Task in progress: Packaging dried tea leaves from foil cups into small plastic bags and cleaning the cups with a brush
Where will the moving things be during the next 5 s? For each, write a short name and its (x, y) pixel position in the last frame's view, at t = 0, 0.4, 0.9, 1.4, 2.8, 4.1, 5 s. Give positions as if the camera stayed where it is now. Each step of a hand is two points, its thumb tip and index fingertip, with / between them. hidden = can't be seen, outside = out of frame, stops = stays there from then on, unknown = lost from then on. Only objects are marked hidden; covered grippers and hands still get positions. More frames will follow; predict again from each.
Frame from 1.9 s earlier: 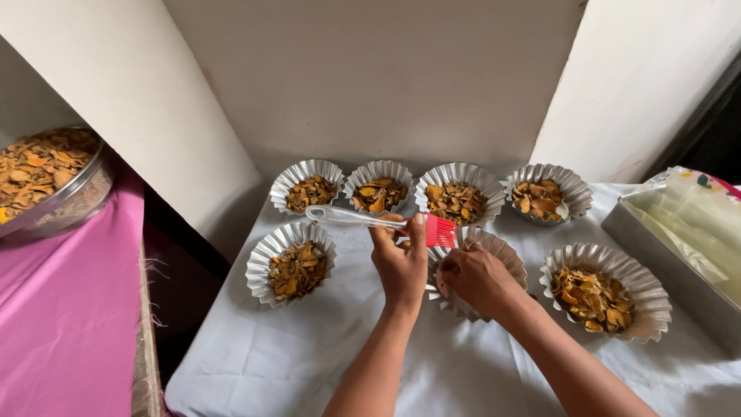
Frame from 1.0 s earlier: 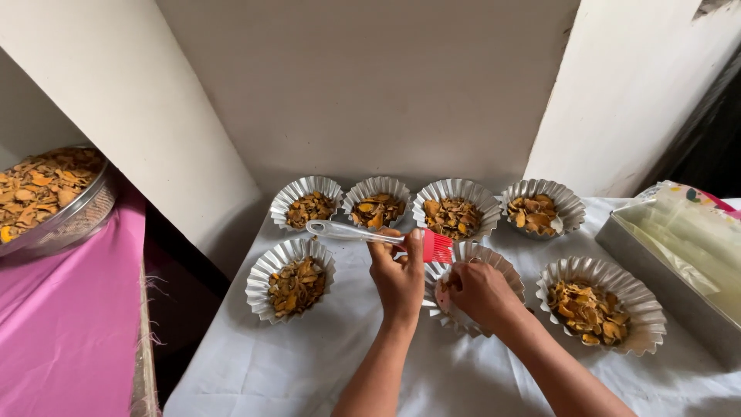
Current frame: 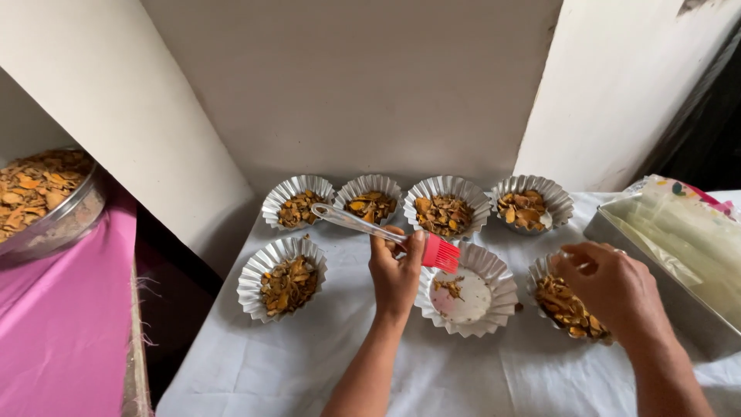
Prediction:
red silicone brush with clear handle: (388, 235) (389, 236) (388, 236) (390, 236) (405, 240) stops
left hand: (418, 235)/(403, 235) (417, 235)/(403, 236) (418, 237)/(403, 236) (423, 241)/(406, 239) (436, 245)/(419, 244) stops
right hand: (556, 261)/(560, 255) (560, 246)/(562, 242) (554, 249)/(554, 245) (542, 253)/(549, 245) (539, 256)/(549, 251) stops

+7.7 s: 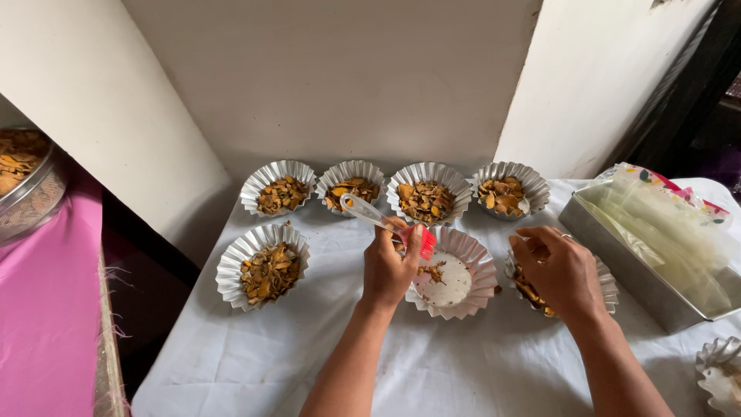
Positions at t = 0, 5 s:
red silicone brush with clear handle: (388, 224) (270, 237)
left hand: (421, 229)/(403, 226) (444, 290)/(443, 274)
right hand: (514, 245)/(518, 236) (646, 352)/(636, 312)

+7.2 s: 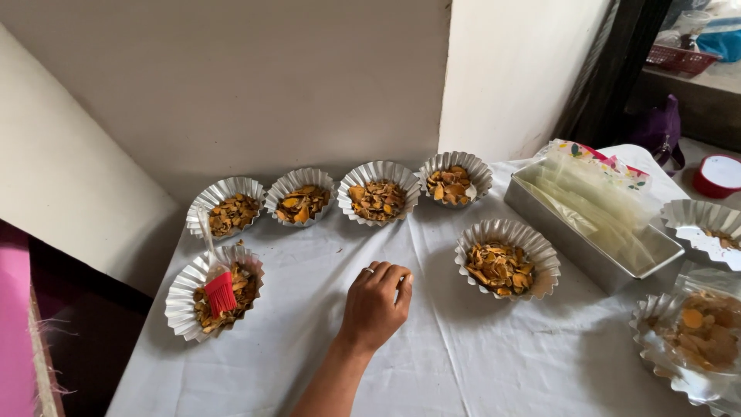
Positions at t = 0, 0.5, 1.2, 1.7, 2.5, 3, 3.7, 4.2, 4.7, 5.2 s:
fluted foil cup of dried leaves: (507, 261) (507, 261) (448, 266) (434, 265) stops
small clear plastic bag: hidden hidden hidden hidden (615, 205) (613, 185) (486, 248) (472, 236) (471, 245) (471, 251)
handful of dried tea leaves: (499, 268) (499, 268) (445, 274) (437, 275) stops
left hand: (406, 276)/(406, 283) (407, 277)/(406, 282) (414, 281)/(412, 271) (414, 279)/(411, 276) (414, 279)/(401, 291) (410, 277)/(401, 287) (437, 285)/(411, 231) (466, 261)/(446, 218) (471, 275)/(452, 242) (472, 290)/(465, 242)

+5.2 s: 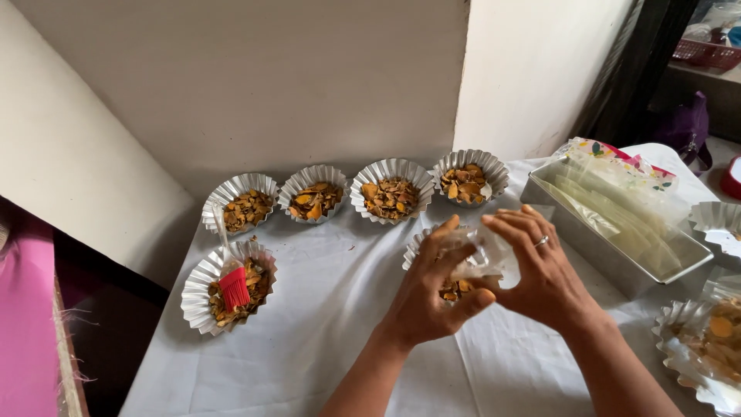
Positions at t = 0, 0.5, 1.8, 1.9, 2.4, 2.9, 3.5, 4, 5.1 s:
small clear plastic bag: (484, 253) (498, 239) (492, 239) (490, 238) (485, 241) (474, 253) (470, 255) (471, 249) (490, 242)
handful of dried tea leaves: (455, 287) (455, 287) (442, 273) (440, 274) (423, 250) (438, 252) (437, 247) (451, 253) (497, 247)
left hand: (484, 293)/(478, 244) (425, 271)/(430, 251) (425, 278)/(422, 261) (426, 276)/(424, 259) (429, 250)/(431, 238) (454, 246)/(448, 237) (441, 239)/(439, 229) (445, 243)/(441, 229) (438, 284)/(431, 264)
right hand: (474, 278)/(488, 219) (487, 257)/(499, 197) (473, 269)/(481, 211) (472, 271)/(480, 212) (471, 271)/(477, 212) (460, 282)/(464, 219) (453, 289)/(462, 222) (460, 282)/(480, 204) (474, 268)/(490, 203)

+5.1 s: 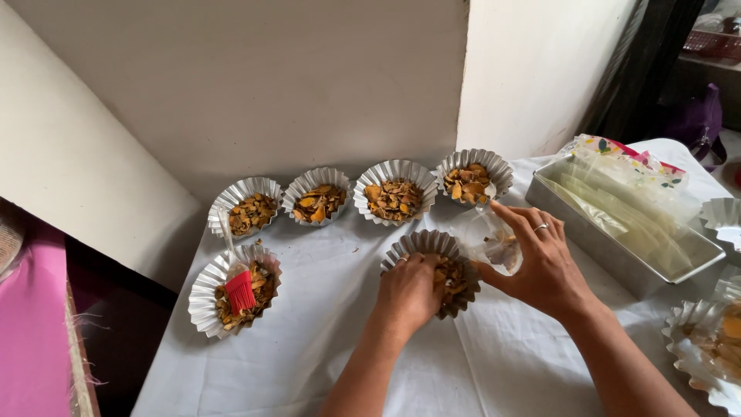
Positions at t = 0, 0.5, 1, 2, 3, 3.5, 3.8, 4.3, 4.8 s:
small clear plastic bag: (494, 241) (491, 246) (480, 258) (479, 255) (494, 234) (488, 246) (483, 249) (484, 252) (476, 257)
handful of dried tea leaves: (500, 247) (497, 253) (489, 256) (474, 260) (495, 233) (484, 243) (479, 244) (479, 249) (471, 256)
left hand: (443, 284)/(436, 264) (433, 254)/(430, 244) (445, 245)/(440, 231) (447, 248)/(453, 232) (447, 272)/(440, 255) (441, 297)/(436, 268) (441, 295)/(437, 258) (438, 267)/(437, 257) (455, 247)/(443, 226)
right hand: (479, 267)/(493, 202) (474, 277)/(483, 211) (464, 285)/(468, 220) (464, 283)/(474, 214) (478, 264)/(498, 196) (473, 275)/(485, 206) (471, 279)/(481, 210) (473, 280)/(478, 213) (463, 285)/(467, 220)

